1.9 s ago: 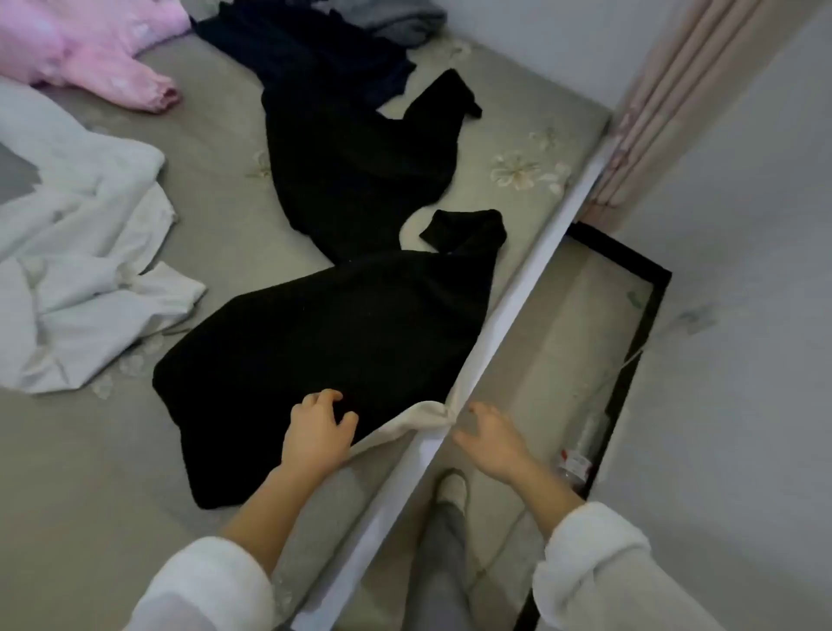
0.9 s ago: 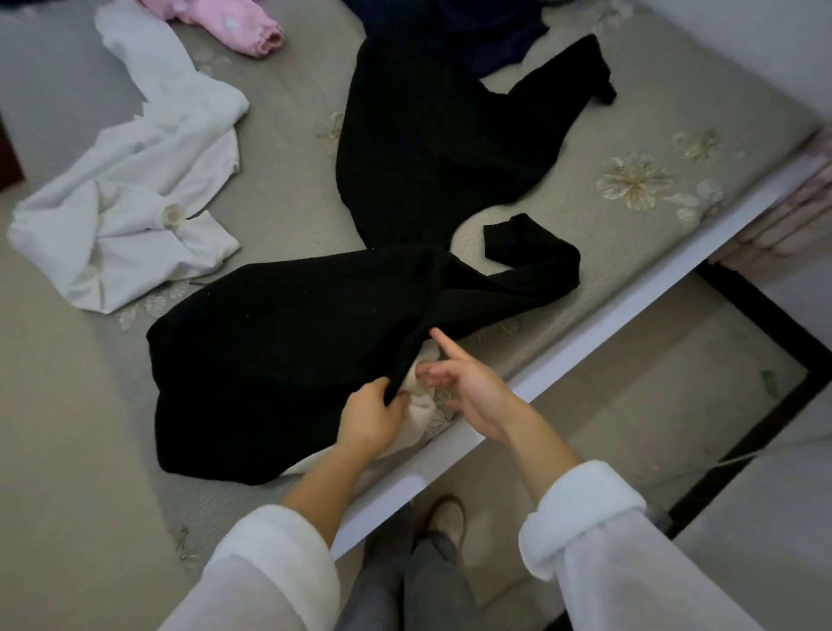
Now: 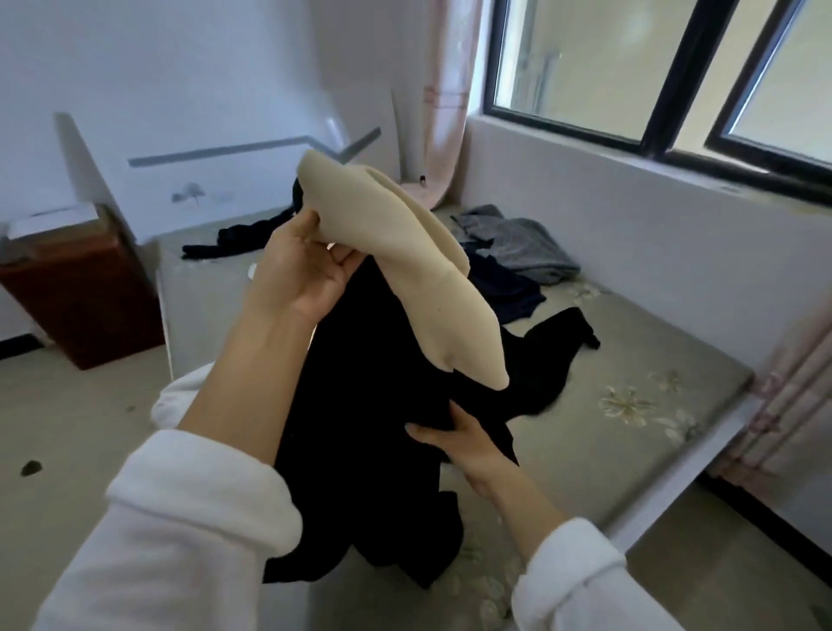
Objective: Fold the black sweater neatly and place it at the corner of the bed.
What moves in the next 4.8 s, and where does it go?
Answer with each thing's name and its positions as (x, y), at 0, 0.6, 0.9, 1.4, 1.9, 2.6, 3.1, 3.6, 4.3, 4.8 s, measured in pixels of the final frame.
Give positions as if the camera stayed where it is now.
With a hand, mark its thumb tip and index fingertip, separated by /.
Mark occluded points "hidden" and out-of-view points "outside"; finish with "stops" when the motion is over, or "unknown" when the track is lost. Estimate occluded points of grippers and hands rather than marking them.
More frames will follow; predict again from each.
black sweater with cream hood: (377, 377) (409, 340) (397, 347) (347, 259) (414, 446) (405, 443) (393, 441) (391, 437) (414, 425) (415, 425)
left hand: (326, 201)/(347, 194) (193, 246)/(212, 255) (229, 220)/(239, 230) (215, 254)/(242, 240) (422, 612)/(426, 622) (390, 517)/(390, 501) (412, 491)/(395, 467) (436, 531)/(408, 489) (500, 481)/(458, 451) (500, 484)/(458, 453)
right hand: (422, 426)/(416, 397) (511, 268)/(525, 256) (529, 214)/(525, 216) (526, 207)/(505, 187) (551, 459)/(538, 451) (454, 469)/(463, 487) (447, 482)/(438, 449) (471, 476)/(458, 456) (508, 375)/(508, 378) (515, 353)/(505, 360)

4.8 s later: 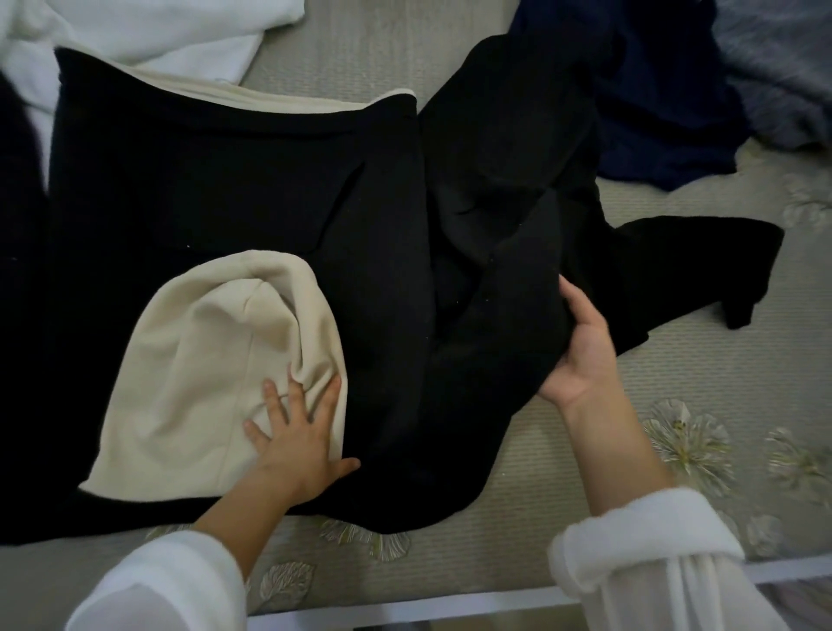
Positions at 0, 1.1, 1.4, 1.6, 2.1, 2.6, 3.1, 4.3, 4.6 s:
black sweater with cream hood: (247, 299) (259, 303) (252, 307) (252, 307) (252, 307) (232, 311) (177, 318) (195, 318) (192, 316)
left hand: (363, 455)/(331, 372) (251, 421)/(268, 404) (257, 312)/(229, 261) (249, 318)/(214, 267) (219, 309)/(227, 278) outside outside (115, 427)/(133, 380) (90, 433)/(76, 385)
right hand: (547, 280)/(513, 280) (339, 442)/(312, 369) (297, 382)/(286, 320) (278, 348)/(268, 302) (281, 344)/(280, 296) (97, 422)/(93, 347) (84, 427)/(71, 355) (198, 344)/(202, 308) (102, 348)/(58, 280)

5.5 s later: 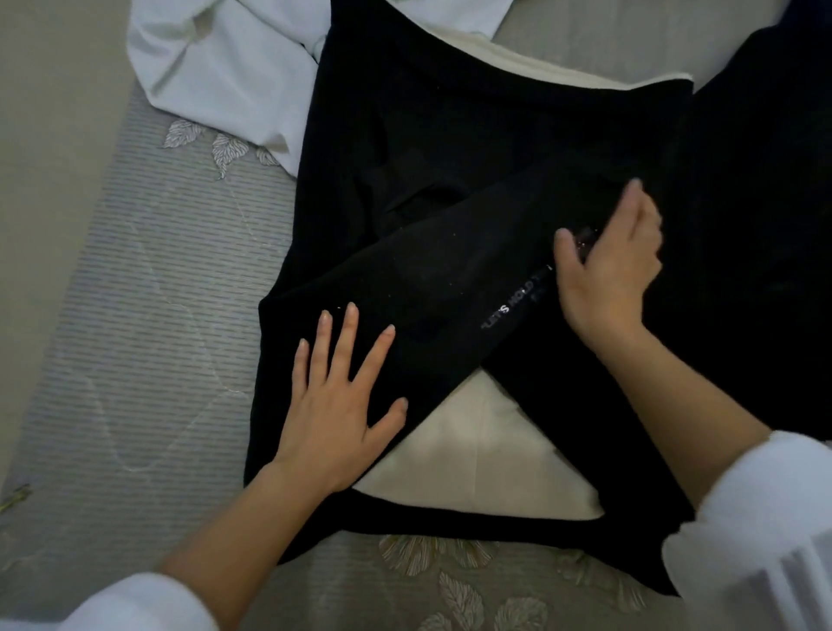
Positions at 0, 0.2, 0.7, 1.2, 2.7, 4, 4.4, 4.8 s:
black sweater with cream hood: (474, 306) (485, 303) (485, 303) (490, 290) (489, 454) (471, 436) (486, 462) (653, 590)
left hand: (404, 398)/(385, 323) (408, 399)/(399, 333) (415, 499)/(411, 417) (374, 486)/(403, 443) (346, 361)/(344, 346) (284, 482)/(226, 470) (305, 499)/(299, 470) (495, 576)/(489, 519)
right hand: (563, 230)/(633, 183) (461, 315)/(477, 254) (570, 496)/(586, 418) (619, 506)/(607, 435) (697, 341)/(688, 317) (659, 454)/(678, 440) (693, 508)/(688, 481) outside

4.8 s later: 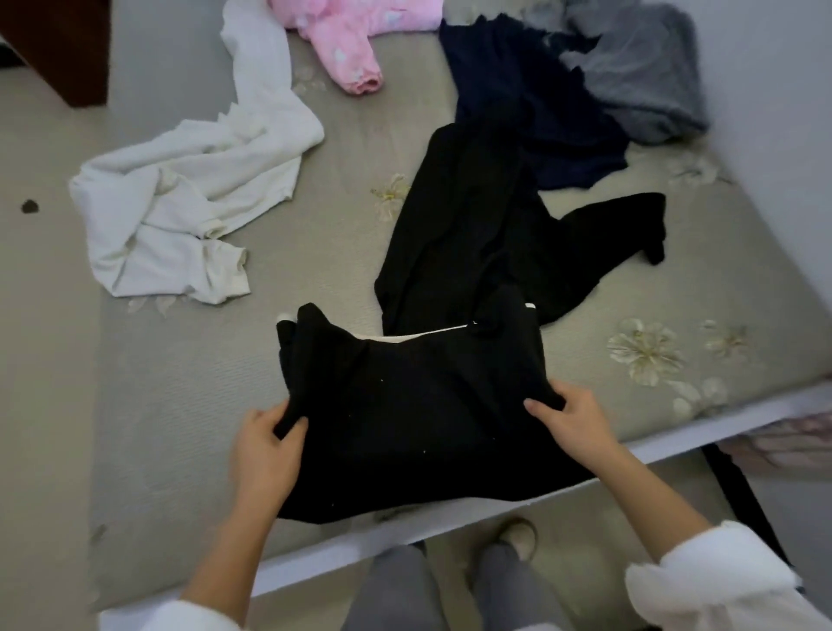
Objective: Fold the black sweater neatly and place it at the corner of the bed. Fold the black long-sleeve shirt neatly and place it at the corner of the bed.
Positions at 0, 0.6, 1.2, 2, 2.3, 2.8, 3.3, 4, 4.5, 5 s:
black sweater with cream hood: (422, 419) (771, 435) outside (774, 255) stops
black long-sleeve shirt: (481, 234) (481, 234) (481, 234) (481, 234) (481, 234) (481, 234) (481, 234) (480, 239) (545, 217) (547, 291)
left hand: (301, 413)/(302, 400) (679, 364)/(678, 344) (807, 195)/(803, 189) (753, 264)/(730, 230) (735, 269)/(711, 236) (646, 335)/(620, 313) (501, 356)/(470, 336) (399, 328)/(395, 331) (473, 324)/(469, 320) (660, 135)/(649, 147)
right hand: (524, 400)/(523, 392) outside outside (784, 334)/(813, 317) (775, 360)/(790, 335) (741, 334)/(736, 319) (598, 334)/(593, 313) (566, 263)/(565, 261) (669, 120)/(728, 127) (711, 40)/(684, 73)

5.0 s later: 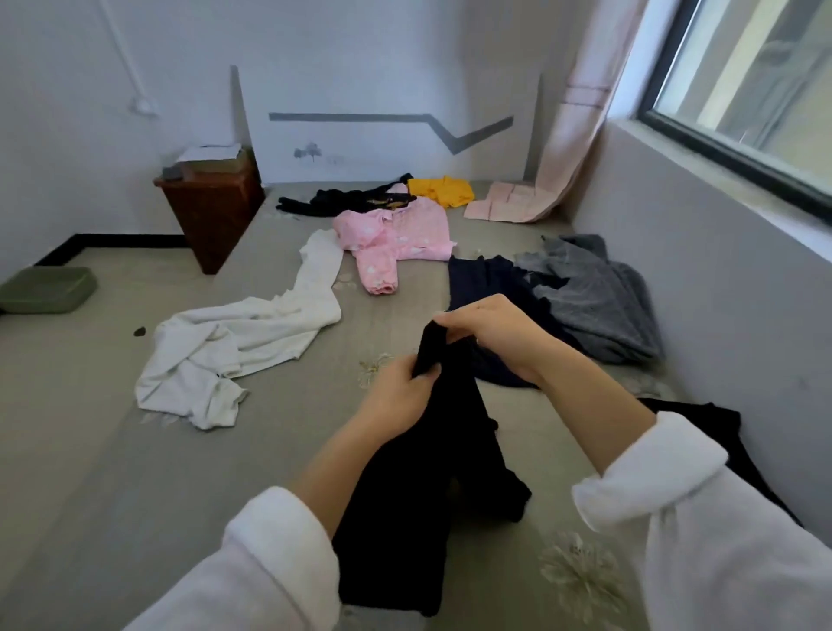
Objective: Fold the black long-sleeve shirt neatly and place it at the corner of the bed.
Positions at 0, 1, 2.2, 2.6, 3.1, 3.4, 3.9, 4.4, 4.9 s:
black long-sleeve shirt: (422, 468) (418, 363) (387, 394) (388, 401) (378, 268) (386, 361) (385, 481) (378, 482) (364, 483)
left hand: (438, 363)/(445, 369) (349, 225)/(356, 225) (219, 353)/(244, 355) (201, 280)/(207, 287) (173, 155)/(196, 162) (212, 362)/(211, 349) (258, 570)/(252, 585) (294, 617)/outside (395, 543)/(374, 511)
right hand: (435, 320)/(431, 333) (478, 331)/(476, 341) (446, 282)/(440, 279) (544, 288)/(539, 276) (576, 223)/(560, 185) (543, 364)/(531, 328) (487, 562)/(490, 525) (446, 604)/(462, 624) (538, 569)/(529, 568)

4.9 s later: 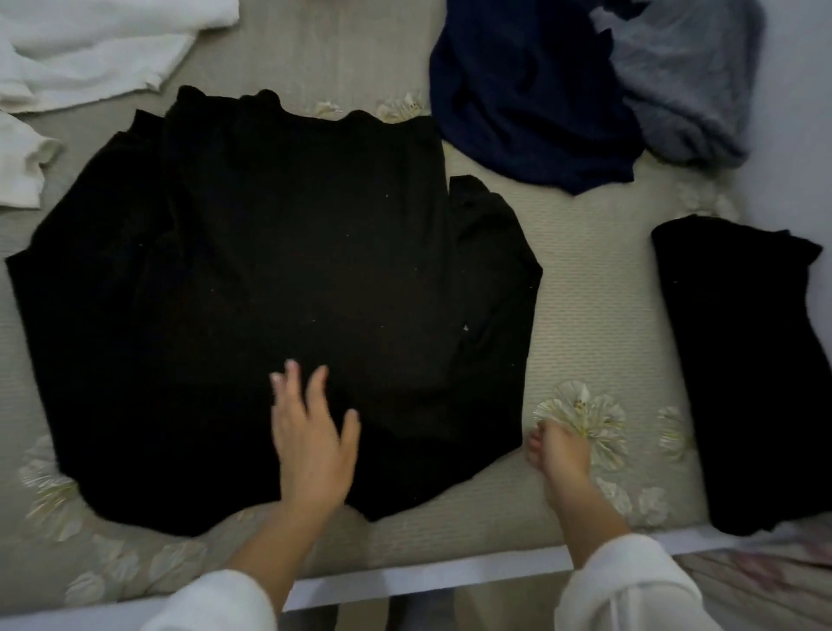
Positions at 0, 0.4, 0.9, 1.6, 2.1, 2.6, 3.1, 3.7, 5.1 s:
black long-sleeve shirt: (299, 312) (299, 312) (300, 319) (343, 307) (372, 301) (344, 305) (305, 304) (314, 306) (253, 297)
left hand: (347, 410)/(313, 366) (434, 402)/(421, 363) (432, 403)/(422, 365) (456, 400)/(434, 356) (529, 443)/(532, 397) (490, 417)/(472, 368) (356, 387)/(371, 369) (291, 242)/(281, 197) (87, 255)/(85, 269)
right hand: (538, 432)/(529, 433) (524, 292)/(514, 300) (459, 262)/(473, 262) (616, 293)/(603, 292) (674, 300)/(673, 296) (452, 214)/(453, 180) (421, 362)/(421, 310) (355, 348)/(354, 303) (204, 332)/(208, 285)

